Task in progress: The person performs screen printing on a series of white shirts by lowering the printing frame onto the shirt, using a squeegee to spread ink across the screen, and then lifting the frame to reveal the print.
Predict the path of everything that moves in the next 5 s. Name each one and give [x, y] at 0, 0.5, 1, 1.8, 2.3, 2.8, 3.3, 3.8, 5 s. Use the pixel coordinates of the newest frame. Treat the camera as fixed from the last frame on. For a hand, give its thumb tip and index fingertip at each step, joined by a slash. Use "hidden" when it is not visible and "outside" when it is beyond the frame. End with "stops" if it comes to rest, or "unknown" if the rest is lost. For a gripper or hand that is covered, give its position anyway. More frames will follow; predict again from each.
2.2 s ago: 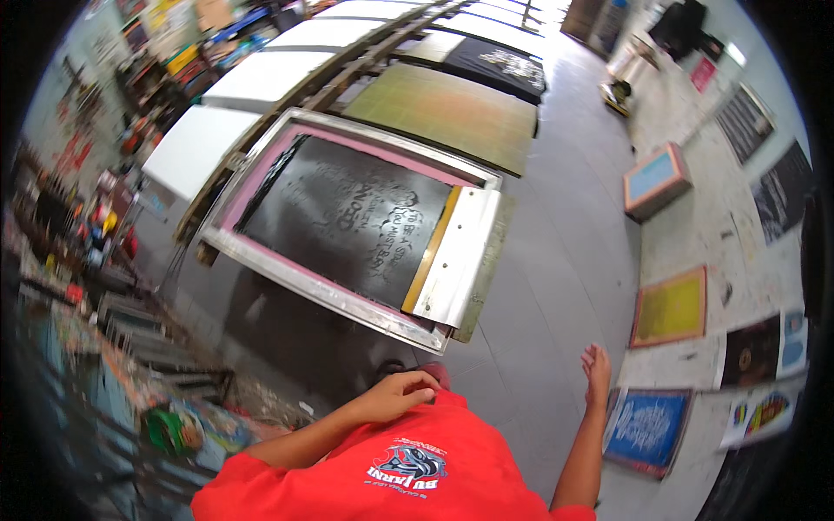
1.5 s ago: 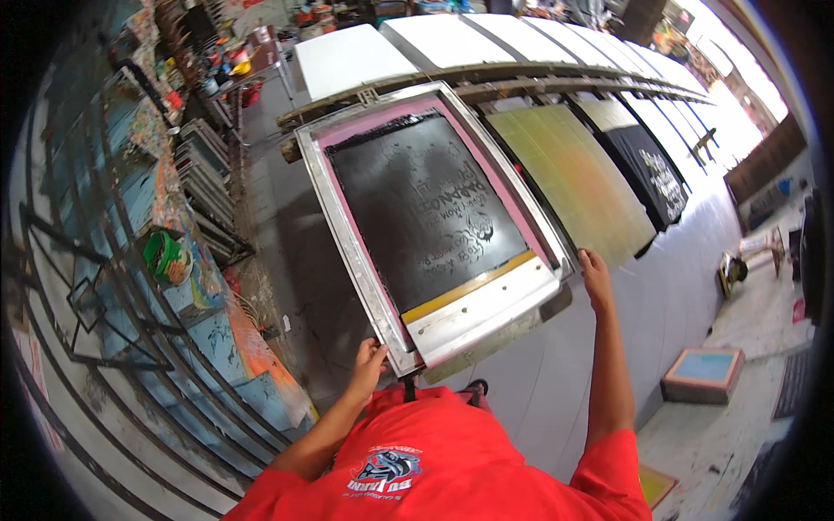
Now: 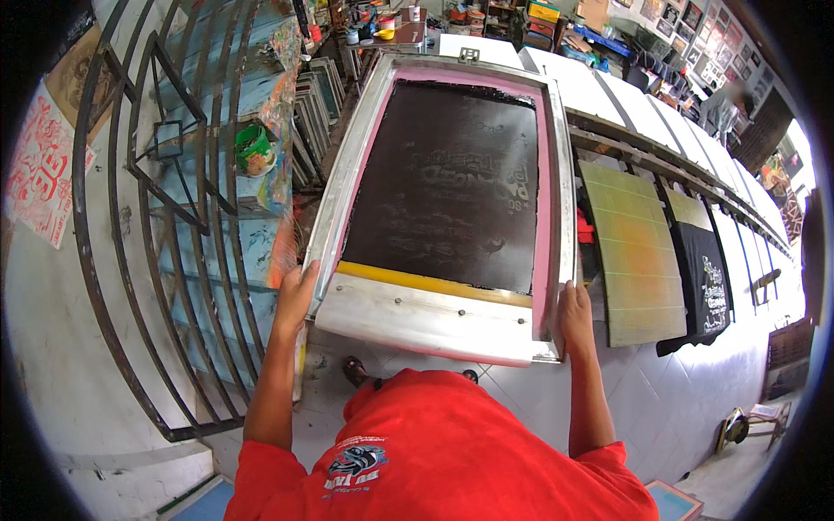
aluminium screen printing frame: [446, 202] [351, 171] [362, 94] [385, 33] [404, 16] outside outside outside [580, 50]
metal squeegee with yellow blade: [427, 315] [321, 276] [329, 178] [365, 89] [398, 70] [420, 48] [437, 37] [479, 25] [540, 50]
left hand: [311, 263]/[322, 271] [232, 220]/[247, 220] [266, 143]/[272, 150] [321, 61]/[323, 75] [368, 35]/[369, 48] [401, 18]/[400, 29] [440, 14]/[439, 23] [494, 16]/[493, 24] [568, 60]/[564, 68]
right hand: [570, 283]/[560, 287] [484, 270]/[477, 279] [461, 177]/[455, 186] [484, 87]/[478, 96] [493, 71]/[500, 94] [492, 53]/[499, 78] [467, 41]/[468, 53] [493, 24]/[493, 35] [530, 34]/[521, 48]

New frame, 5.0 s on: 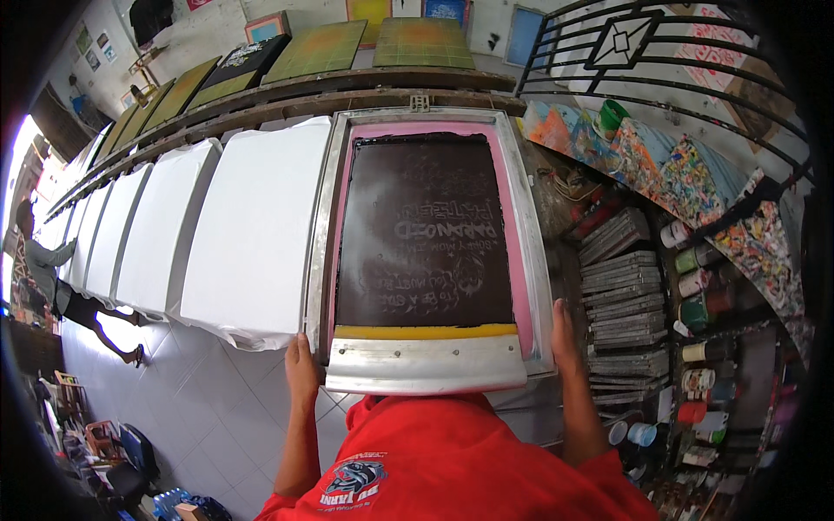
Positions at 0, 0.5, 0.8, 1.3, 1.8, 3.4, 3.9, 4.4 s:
metal squeegee with yellow blade: [425, 358] [420, 345] [425, 343] [426, 339] [417, 335] [425, 343] [428, 342] [424, 348]
left hand: [300, 334]/[307, 334] [305, 313]/[314, 327] [308, 313]/[317, 325] [308, 310]/[317, 316] [306, 306]/[318, 316] [320, 317]/[325, 322] [323, 316]/[321, 314] [327, 121]/[327, 135]
right hand: [561, 300]/[552, 300] [554, 289]/[540, 291] [554, 285]/[539, 288] [551, 286]/[537, 288] [540, 280]/[528, 284] [553, 315]/[542, 314] [555, 318]/[546, 318] [562, 329]/[543, 329]

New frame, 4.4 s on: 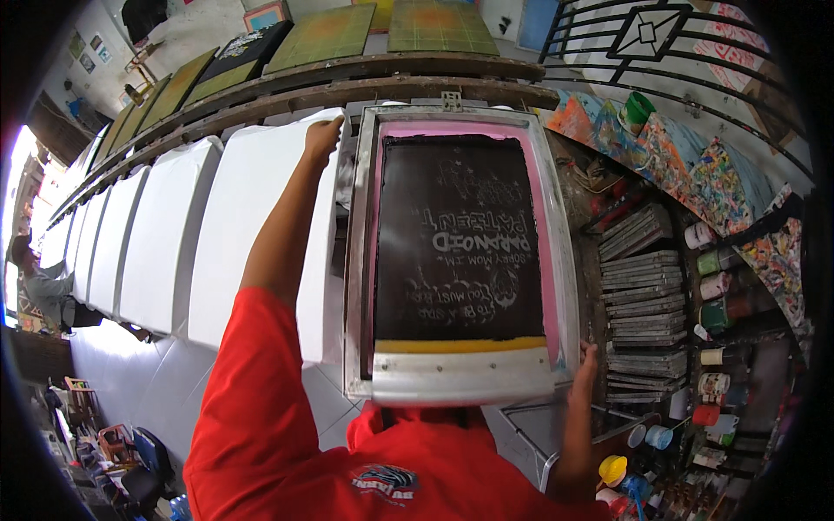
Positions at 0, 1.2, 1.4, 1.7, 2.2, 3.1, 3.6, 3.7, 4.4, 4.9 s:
aluminium screen printing frame: [459, 247] [474, 265] [473, 264] [462, 248] [450, 259] [449, 260] [458, 235] [457, 235] [459, 237] [448, 234]
left hand: [341, 116]/[341, 131] [381, 108]/[382, 114] [381, 106]/[381, 113] [377, 106]/[362, 104] [242, 355]/[238, 344] [300, 415]/[299, 409] [335, 390]/[337, 385] [337, 389]/[340, 385] [335, 390]/[344, 389] [348, 386]/[356, 382]
right hand: [596, 344]/[576, 340] [602, 358]/[587, 357] [601, 361]/[588, 363] [619, 251]/[612, 258] [524, 112]/[533, 117] [525, 115]/[531, 121] [524, 116]/[535, 118] [525, 116]/[535, 118] [531, 116]/[536, 118] [387, 100]/[399, 102]

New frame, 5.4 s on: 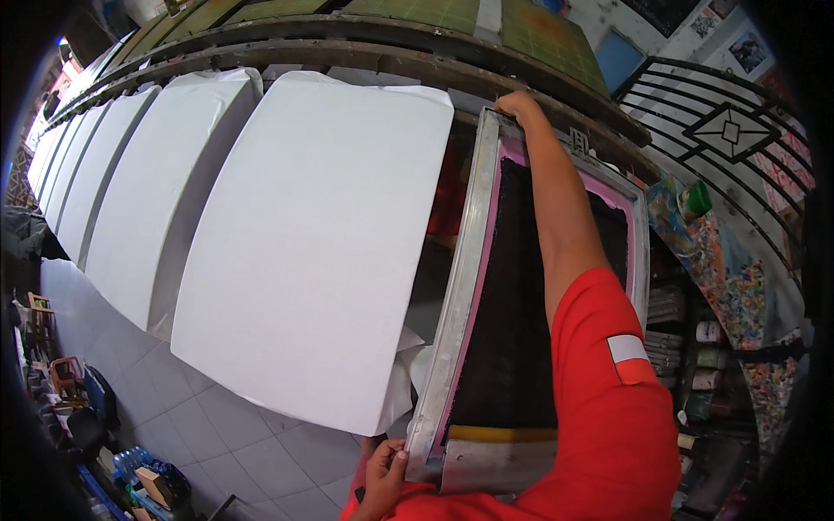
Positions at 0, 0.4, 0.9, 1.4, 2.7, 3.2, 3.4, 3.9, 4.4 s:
aluminium screen printing frame: [541, 300] [540, 303] [523, 304] [541, 308] [527, 296] [531, 310] stops
metal squeegee with yellow blade: [502, 458] [502, 458] [502, 458] [502, 458] [502, 458] [515, 446] [518, 446] [535, 437] [525, 446]
left hand: [403, 451]/[409, 446] [398, 450]/[402, 443] [388, 447]/[397, 441] [388, 428]/[392, 420] [392, 398]/[395, 409] [395, 403]/[396, 394] [399, 401]/[396, 390] [392, 412]/[391, 401] [401, 435]/[389, 413]
right hand: [491, 109]/[500, 111] [568, 126]/[575, 128] [567, 141]/[572, 141] [676, 300]/[665, 274] [606, 427]/[595, 414] [562, 467]/[577, 452] [570, 466]/[580, 450] [602, 441]/[604, 427] [593, 451]/[593, 439]

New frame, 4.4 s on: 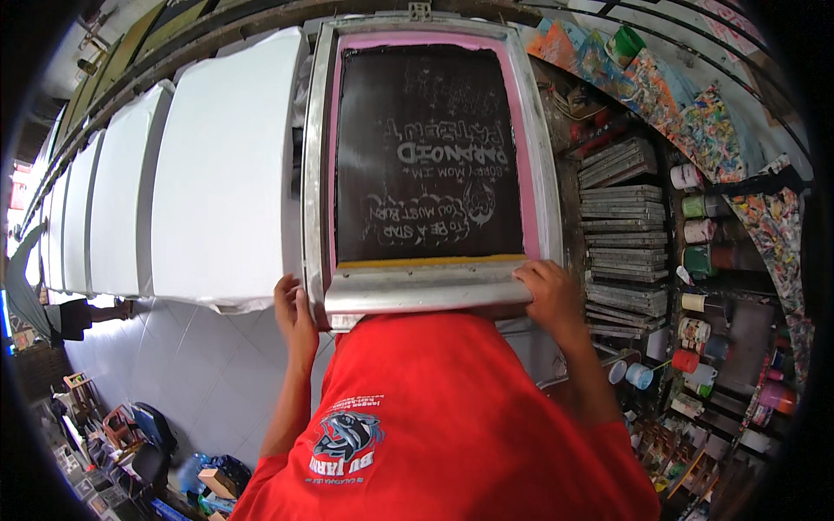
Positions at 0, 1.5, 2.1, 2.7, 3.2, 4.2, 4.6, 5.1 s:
metal squeegee with yellow blade: [430, 287] [423, 43] [426, 43] [424, 62] [436, 153] [441, 307] [440, 296] [435, 224]
left hand: [306, 291]/[293, 274] [351, 47]/[357, 41] [353, 43]/[358, 38] [353, 62]/[357, 54] [345, 166]/[341, 146] [350, 321]/[359, 303] [351, 314]/[355, 300] [350, 238]/[356, 223]
right hand: [532, 293]/[521, 275] [488, 53]/[488, 43] [488, 49]/[489, 40] [491, 70]/[486, 53] [527, 167]/[524, 150] [527, 307]/[521, 293] [527, 297]/[519, 285] [520, 225]/[515, 215]

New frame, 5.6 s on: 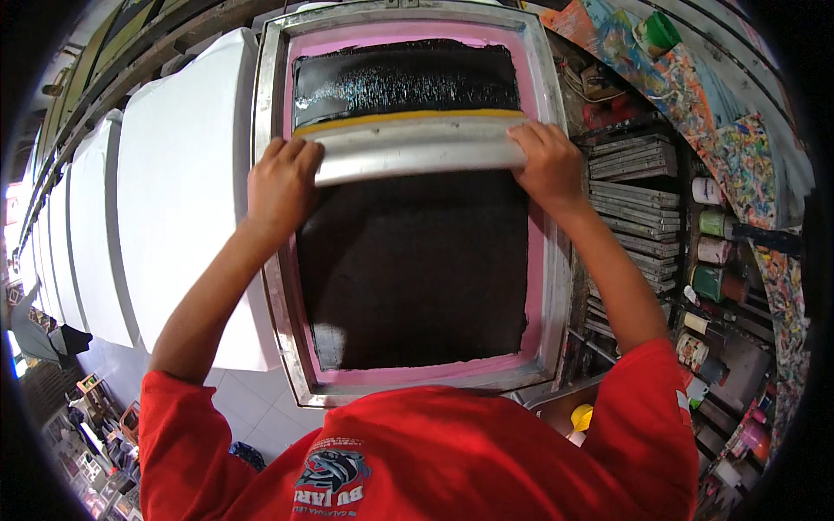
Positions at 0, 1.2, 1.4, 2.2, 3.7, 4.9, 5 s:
metal squeegee with yellow blade: [414, 146] [426, 387] [426, 374] [419, 235] [425, 381] [426, 363] [426, 365]
left hand: [307, 167]/[314, 157] [342, 399]/[345, 388] [340, 390]/[341, 379] [316, 256]/[323, 243] [343, 392]/[348, 385] [360, 387]/[352, 375] [361, 387]/[352, 375]
right hand: [520, 150]/[515, 135] [517, 379]/[513, 370] [518, 366]/[514, 359] [525, 234]/[520, 221] [519, 377]/[513, 371] [483, 375]/[502, 358] [482, 376]/[501, 359]

